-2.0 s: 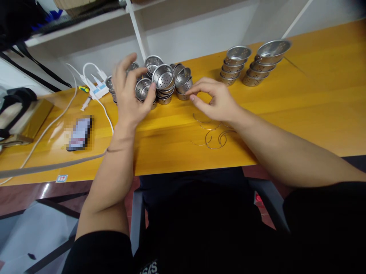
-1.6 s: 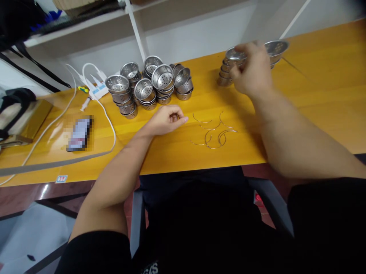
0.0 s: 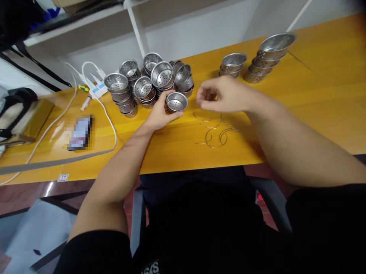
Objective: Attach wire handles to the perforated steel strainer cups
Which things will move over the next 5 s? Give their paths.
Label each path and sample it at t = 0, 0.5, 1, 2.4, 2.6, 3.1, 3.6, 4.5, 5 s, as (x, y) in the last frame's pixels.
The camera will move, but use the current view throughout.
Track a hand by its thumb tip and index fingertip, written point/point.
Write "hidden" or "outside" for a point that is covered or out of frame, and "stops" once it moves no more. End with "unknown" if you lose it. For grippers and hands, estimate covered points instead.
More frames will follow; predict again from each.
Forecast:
curved wire handle: (200, 119) (199, 117) (199, 115) (196, 82) (196, 80) (197, 79) (189, 95) stops
left hand: (184, 115)/(175, 93) (182, 115)/(175, 95) (183, 115)/(174, 95) (183, 114)/(176, 90) (186, 117)/(177, 94) (185, 115)/(177, 91) (189, 118)/(178, 94) (190, 117)/(179, 95) (192, 116)/(180, 93)
right hand: (196, 109)/(195, 107) (206, 122)/(209, 123) (204, 122)/(208, 122) (190, 85)/(195, 87) (190, 84)/(196, 84) (192, 83)/(196, 84) (179, 100)/(187, 97) (180, 97)/(187, 96) (181, 101)/(185, 98)

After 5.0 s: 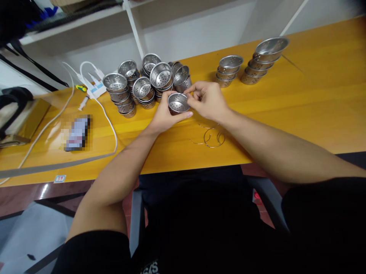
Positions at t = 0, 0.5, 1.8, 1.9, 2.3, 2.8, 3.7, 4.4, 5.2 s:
perforated steel strainer cup: (178, 104) (180, 105) (177, 106) (177, 106) (176, 105) (176, 103) (169, 105) stops
perforated steel strainer cup: (230, 63) (230, 63) (230, 63) (230, 63) (230, 63) (230, 63) (230, 63) (228, 63) (216, 56)
curved wire handle: (188, 95) (188, 96) (183, 104) (183, 104) (184, 101) hidden hidden hidden hidden
left hand: (190, 116)/(178, 94) (192, 117)/(179, 93) (185, 115)/(179, 97) (185, 115)/(179, 96) (185, 115)/(178, 96) (187, 113)/(176, 94) (174, 114)/(164, 113) (183, 128)/(172, 126) (186, 122)/(180, 115)
right hand: (180, 102)/(184, 99) (177, 103)/(182, 98) (179, 115)/(186, 107) (179, 115)/(186, 107) (180, 109)/(181, 102) (182, 114)/(177, 111) (177, 113)/(173, 109) (226, 75)/(223, 71) (217, 70)/(214, 69)

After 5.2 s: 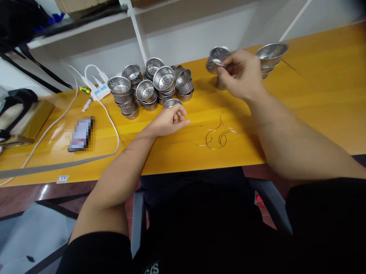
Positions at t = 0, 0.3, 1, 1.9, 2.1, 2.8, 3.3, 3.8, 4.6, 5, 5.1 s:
perforated steel strainer cup: (218, 59) (184, 109) (186, 112) (185, 112) (185, 110) (185, 107) (185, 107) (182, 106) (181, 107) (180, 103) (179, 102)
curved wire handle: (218, 126) (218, 126) (206, 127) (201, 114) (201, 101) (194, 98) (192, 98) (189, 104) (188, 103) (189, 97) hidden
left hand: (188, 123)/(182, 117) (191, 121)/(185, 97) (191, 127)/(186, 101) (192, 127)/(184, 100) (190, 125)/(183, 101) (189, 120)/(182, 99) (192, 123)/(182, 98) (190, 112)/(183, 103) (188, 118)/(182, 98) (186, 115)/(177, 91) (185, 114)/(175, 90)
right hand: (218, 73)/(216, 72) (194, 116)/(193, 113) (208, 130)/(208, 128) (206, 121)/(210, 118) (205, 111)/(207, 105) (183, 99)/(188, 99) (182, 101)/(185, 104) (184, 106)/(186, 107) (187, 115)/(190, 107) (183, 105)/(186, 98) (183, 105)/(185, 100)

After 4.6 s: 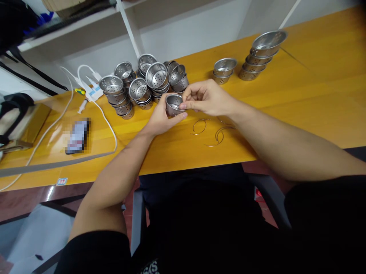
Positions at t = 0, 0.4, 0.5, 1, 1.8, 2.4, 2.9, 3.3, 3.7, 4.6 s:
perforated steel strainer cup: (174, 105) (172, 101) (171, 100) (170, 99) (176, 90) (181, 90) (176, 100) (173, 103) (172, 99) (173, 98)
curved wire handle: (181, 101) (183, 94) hidden hidden hidden hidden hidden hidden hidden hidden
left hand: (184, 116)/(177, 96) (182, 112)/(172, 89) (181, 112)/(170, 87) (185, 109)/(171, 82) (181, 109)/(168, 83) (173, 117)/(175, 112) (182, 117)/(173, 93) (180, 117)/(170, 93) (174, 117)/(167, 120) (179, 123)/(171, 124)
right hand: (180, 113)/(185, 105) (177, 103)/(180, 95) (178, 103)/(180, 98) (176, 113)/(174, 101) (180, 110)/(182, 100) (183, 108)/(188, 98) (182, 114)/(183, 106) (180, 115)/(178, 108) (179, 109)/(177, 103) (219, 75)/(218, 68)

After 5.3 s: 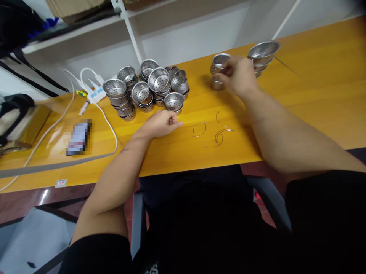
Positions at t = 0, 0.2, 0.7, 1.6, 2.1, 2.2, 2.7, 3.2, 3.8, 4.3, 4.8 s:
perforated steel strainer cup: (220, 64) (204, 62) (175, 95) (171, 102) (168, 94) (168, 95) (164, 93) (177, 110) (174, 101) stops
curved wire handle: (217, 117) (217, 117) (217, 118) (217, 119) (208, 115) (206, 115) (203, 109) (197, 91) (196, 87) (194, 89) (194, 89)
left hand: (180, 124)/(172, 126) (181, 112)/(171, 119) (184, 109)/(170, 82) (181, 112)/(172, 89) (175, 113)/(160, 83) (174, 113)/(159, 83) (173, 110)/(155, 80) (189, 129)/(178, 101) (181, 115)/(169, 89) (183, 117)/(168, 93) unknown
right hand: (217, 77)/(216, 72) (201, 79)/(197, 79) (180, 114)/(175, 111) (219, 117)/(229, 115) (213, 117)/(216, 118) (212, 117)/(213, 118) (206, 112)/(208, 112) (193, 95)/(193, 95) (183, 85)/(185, 83) (181, 89)/(182, 88) (178, 90)/(180, 87)

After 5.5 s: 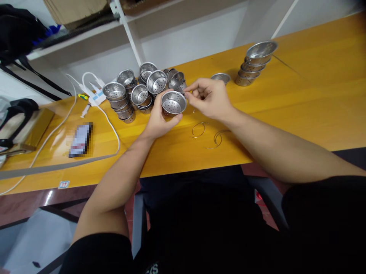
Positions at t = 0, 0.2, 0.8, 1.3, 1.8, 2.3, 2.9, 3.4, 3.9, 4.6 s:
curved wire handle: (189, 95) (189, 95) (188, 98) (187, 100) (183, 103) (182, 106) (180, 108) (182, 100) hidden hidden
left hand: (182, 118)/(171, 91) (184, 116)/(172, 94) (182, 118)/(171, 93) (185, 121)/(173, 93) (187, 122)/(176, 97) (185, 121)/(178, 98) (183, 121)/(177, 98) (184, 117)/(174, 94) (179, 115)/(167, 88) (179, 118)/(170, 92)
right hand: (175, 94)/(180, 95) (177, 94)/(181, 96) (176, 102)/(181, 98) (175, 101)/(180, 99) (173, 105)/(178, 103) (178, 118)/(184, 108) (175, 120)/(183, 110) (175, 117)/(180, 101) (177, 113)/(180, 104) (177, 118)/(169, 111)

